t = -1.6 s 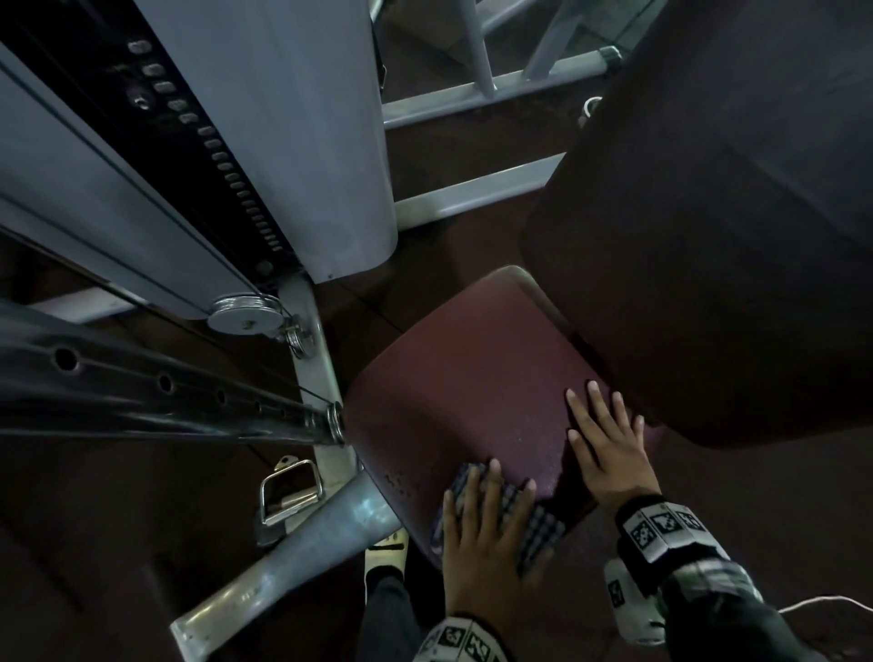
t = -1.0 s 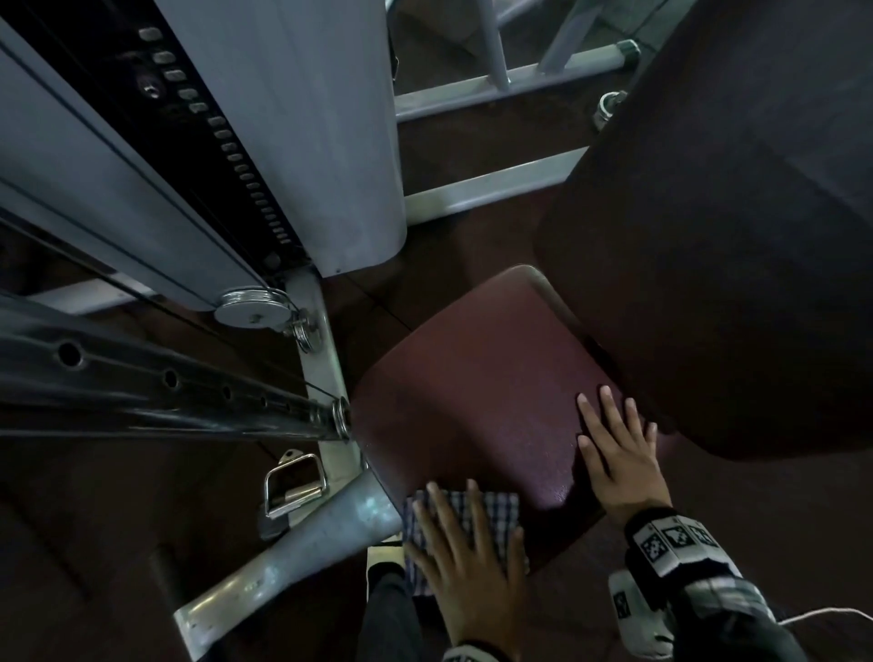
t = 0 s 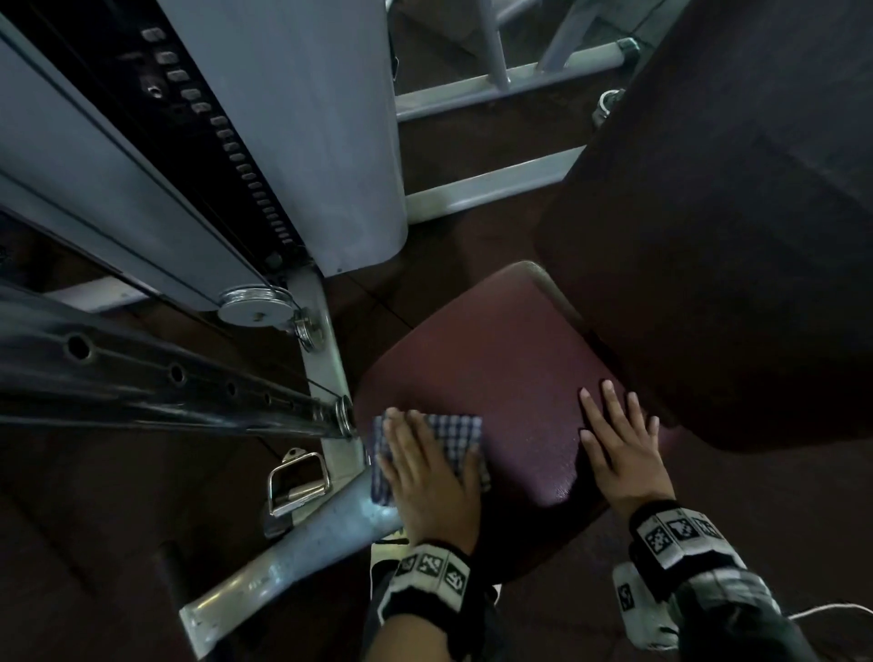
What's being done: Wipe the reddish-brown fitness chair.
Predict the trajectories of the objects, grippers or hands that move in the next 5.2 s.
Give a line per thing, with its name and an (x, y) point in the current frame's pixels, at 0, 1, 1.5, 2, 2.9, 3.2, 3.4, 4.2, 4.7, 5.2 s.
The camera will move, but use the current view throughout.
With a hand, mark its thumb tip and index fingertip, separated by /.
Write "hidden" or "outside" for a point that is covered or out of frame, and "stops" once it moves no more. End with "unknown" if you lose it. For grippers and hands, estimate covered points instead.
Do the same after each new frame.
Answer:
blue and white checkered cloth: (430, 453) (401, 433) (399, 382) (430, 398) (514, 439) (564, 445) (635, 448) (596, 510) (604, 496) (599, 506)
left hand: (470, 441)/(414, 415) (438, 436)/(397, 399) (434, 385)/(405, 354) (472, 416)/(449, 374) (477, 429)/(483, 395) (463, 427)/(462, 391) (465, 432)/(462, 385) (469, 432)/(464, 381) (470, 438)/(463, 383) (458, 449)/(461, 388)
right hand: (588, 436)/(583, 390) (588, 434)/(586, 391) (588, 435)/(583, 390) (587, 433)/(586, 388) (492, 471)/(500, 422) (537, 483)/(556, 435) (596, 456)/(642, 433) (563, 516)/(618, 499) (579, 499)/(632, 496) (582, 505)/(625, 503)

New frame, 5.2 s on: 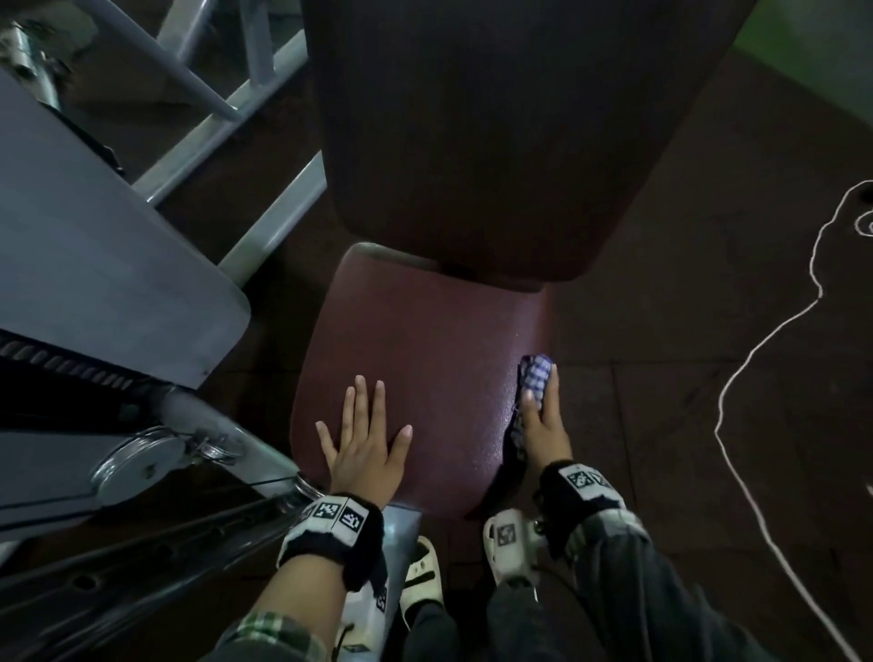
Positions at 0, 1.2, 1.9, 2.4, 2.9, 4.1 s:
blue and white checkered cloth: (536, 382) (465, 488) (419, 494) (354, 480) (297, 420) (348, 270)
left hand: (406, 427)/(376, 381) (492, 495)/(453, 501) (406, 490)/(371, 507) (395, 453)/(364, 468) (308, 421)/(278, 421) (352, 275)/(325, 268)
right hand: (525, 391)/(550, 366) (510, 511)/(480, 464) (506, 449)/(497, 397) (504, 446)/(496, 396) (464, 417)/(494, 356) (460, 409)/(489, 351)

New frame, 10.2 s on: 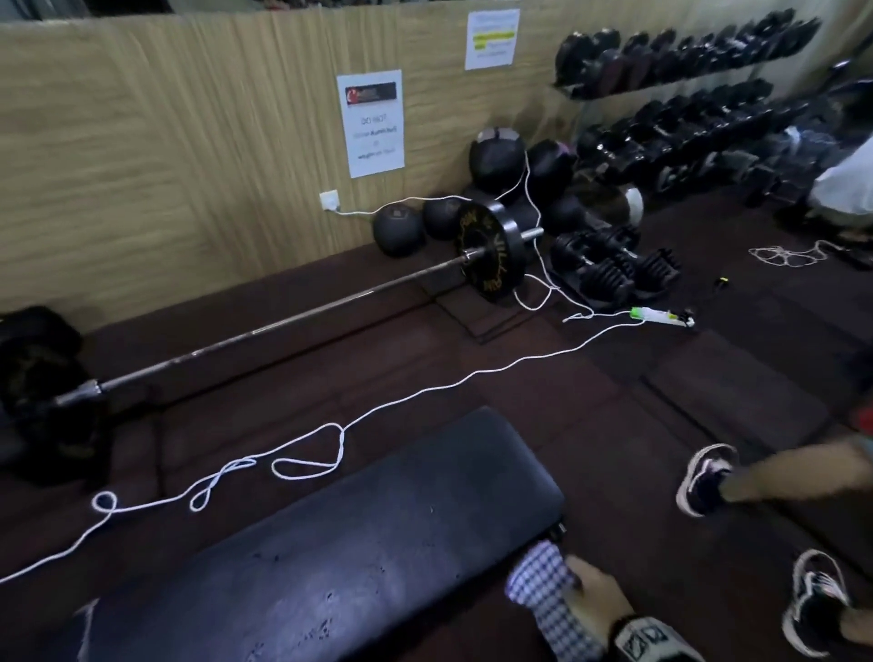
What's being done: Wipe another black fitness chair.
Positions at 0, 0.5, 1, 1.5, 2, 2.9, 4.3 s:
blue and white checkered cloth: hidden hidden (523, 510) (529, 479) (508, 489) (540, 499) (494, 491)

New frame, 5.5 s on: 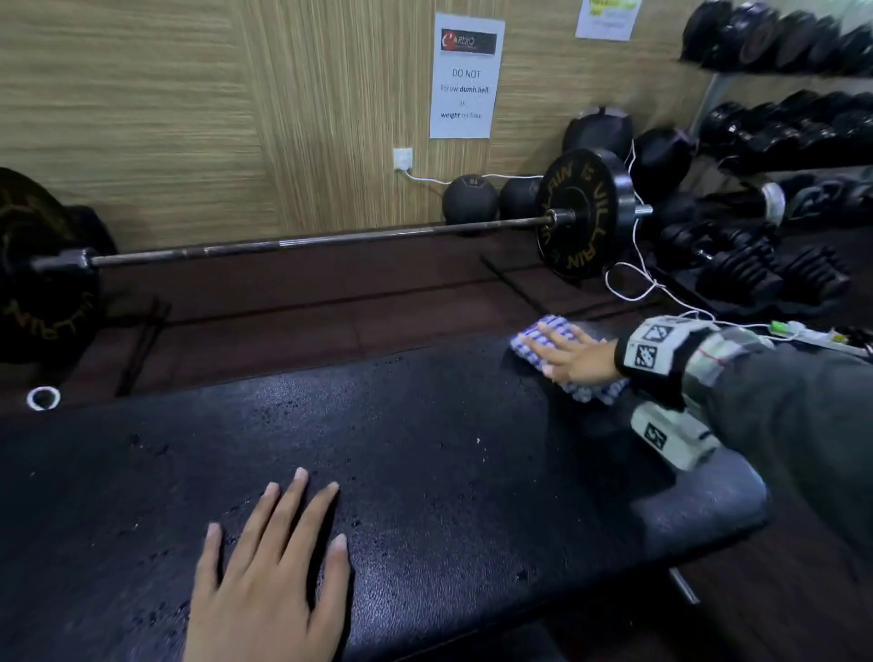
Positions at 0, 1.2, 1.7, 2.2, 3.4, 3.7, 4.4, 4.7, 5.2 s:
blue and white checkered cloth: (557, 351) (552, 352) (621, 377) (488, 348) (515, 344) (479, 433) (508, 470) (543, 395) (592, 559)
right hand: (551, 365)/(534, 336) (537, 371)/(520, 345) (603, 400)/(588, 363) (476, 359)/(465, 334) (515, 366)/(485, 338) (498, 478)/(447, 462) (536, 516)/(482, 513) (556, 426)/(515, 403) (618, 592)/(561, 580)

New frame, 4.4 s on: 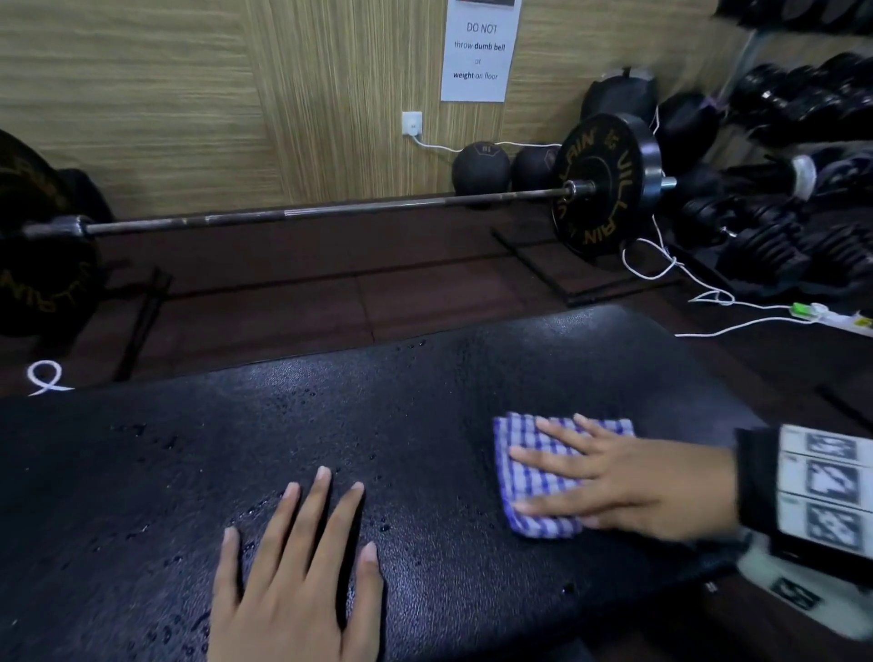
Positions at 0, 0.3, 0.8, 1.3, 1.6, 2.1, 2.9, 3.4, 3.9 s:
blue and white checkered cloth: (552, 471) (580, 385) (641, 567) (565, 573) (666, 552) (632, 591) (712, 533) (797, 488) (810, 473)
right hand: (585, 523)/(524, 517) (593, 418)/(551, 393) (672, 605)/(606, 587) (558, 641)/(504, 585) (638, 608)/(600, 542) (619, 623)/(682, 532) (707, 513)/(789, 519) (799, 475)/(859, 480) (802, 457)/(852, 461)

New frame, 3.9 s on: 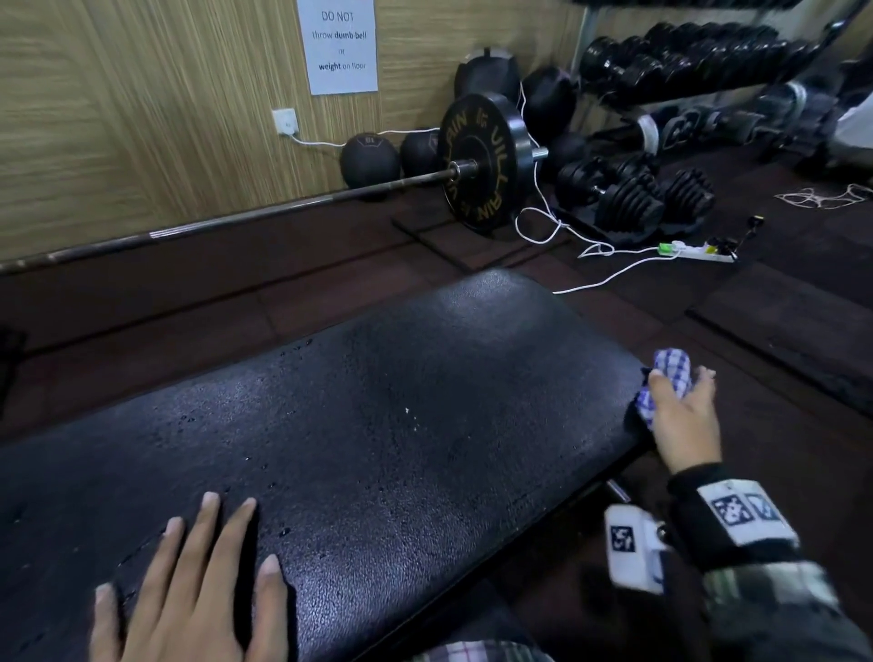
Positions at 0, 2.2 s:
blue and white checkered cloth: (664, 382) (511, 275)
right hand: (655, 370)/(692, 364) (490, 285)/(492, 285)

